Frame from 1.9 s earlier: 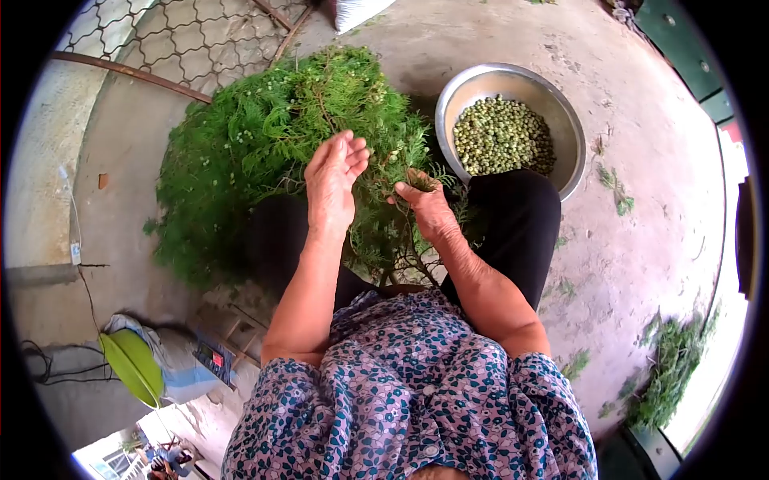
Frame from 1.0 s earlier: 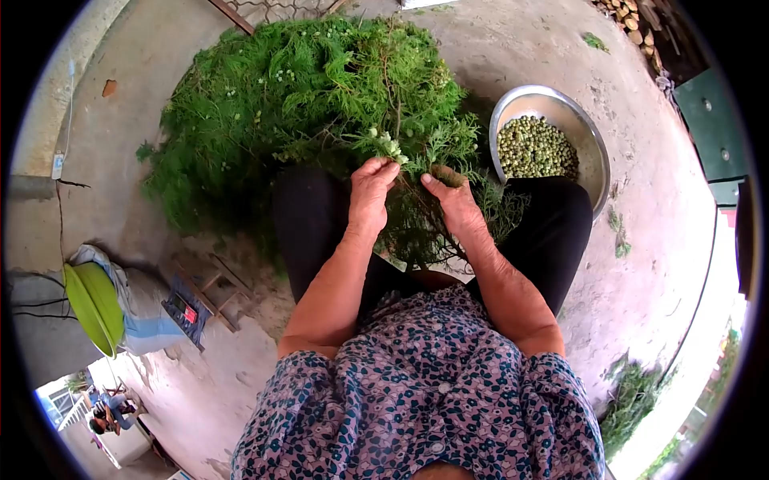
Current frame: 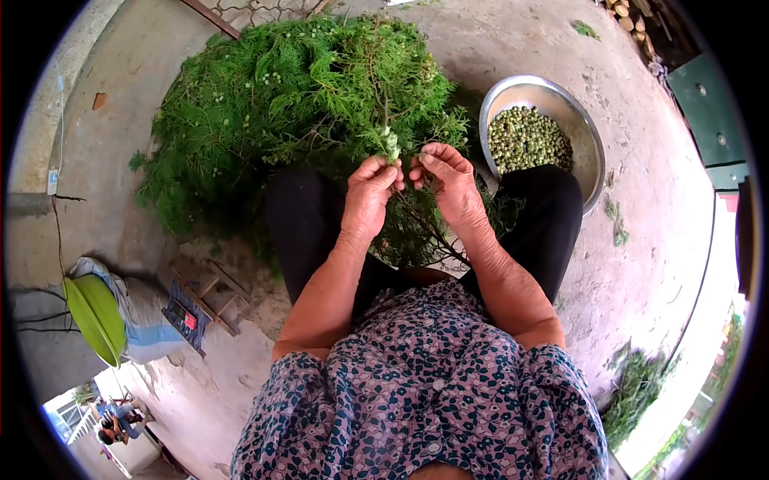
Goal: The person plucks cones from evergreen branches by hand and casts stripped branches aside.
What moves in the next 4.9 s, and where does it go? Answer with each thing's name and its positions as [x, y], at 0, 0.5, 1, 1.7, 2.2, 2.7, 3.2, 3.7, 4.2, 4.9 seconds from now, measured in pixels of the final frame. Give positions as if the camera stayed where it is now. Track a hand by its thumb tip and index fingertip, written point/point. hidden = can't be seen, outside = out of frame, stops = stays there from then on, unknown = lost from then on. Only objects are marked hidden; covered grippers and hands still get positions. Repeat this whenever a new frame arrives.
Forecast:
left hand: [394, 165]/[398, 167] [401, 170]/[401, 173] [399, 169]/[399, 170] [415, 178]/[416, 183] [402, 173]/[406, 174] [408, 180]/[416, 183] [406, 172]/[410, 171] [395, 164]/[397, 172] [404, 169]/[403, 176] [395, 165]/[398, 172]
right hand: [427, 156]/[425, 150] [412, 170]/[409, 156] [484, 133]/[475, 128] [422, 170]/[420, 180] [534, 131]/[498, 120] [415, 172]/[414, 176] [420, 172]/[421, 172] [507, 137]/[485, 120] [418, 180]/[418, 160] [430, 182]/[423, 173]

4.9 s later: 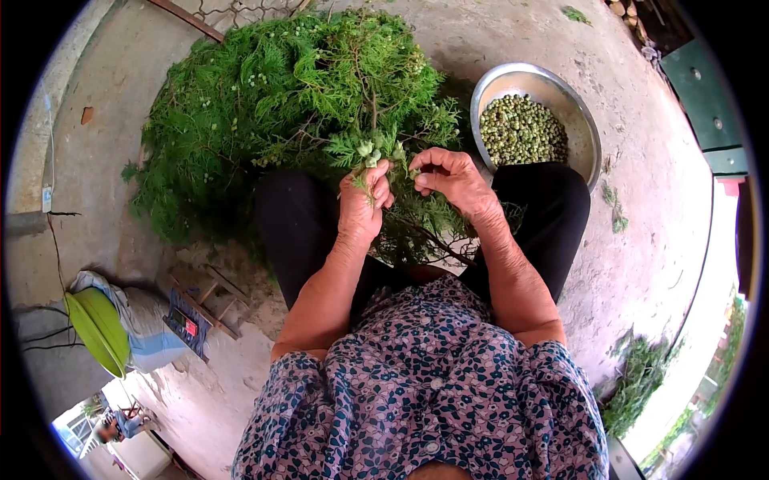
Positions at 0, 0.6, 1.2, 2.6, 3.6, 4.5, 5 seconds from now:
left hand: [383, 162]/[387, 169] [386, 166]/[385, 167] [389, 167]/[391, 166] [392, 169]/[390, 158] [395, 173]/[396, 173] [399, 169]/[397, 176] [381, 162]/[383, 165]
right hand: [420, 178]/[413, 169] [416, 181]/[410, 170] [501, 119]/[479, 105] [405, 168]/[412, 156] [453, 145]/[455, 142] [408, 163]/[406, 165] [421, 162]/[417, 156]

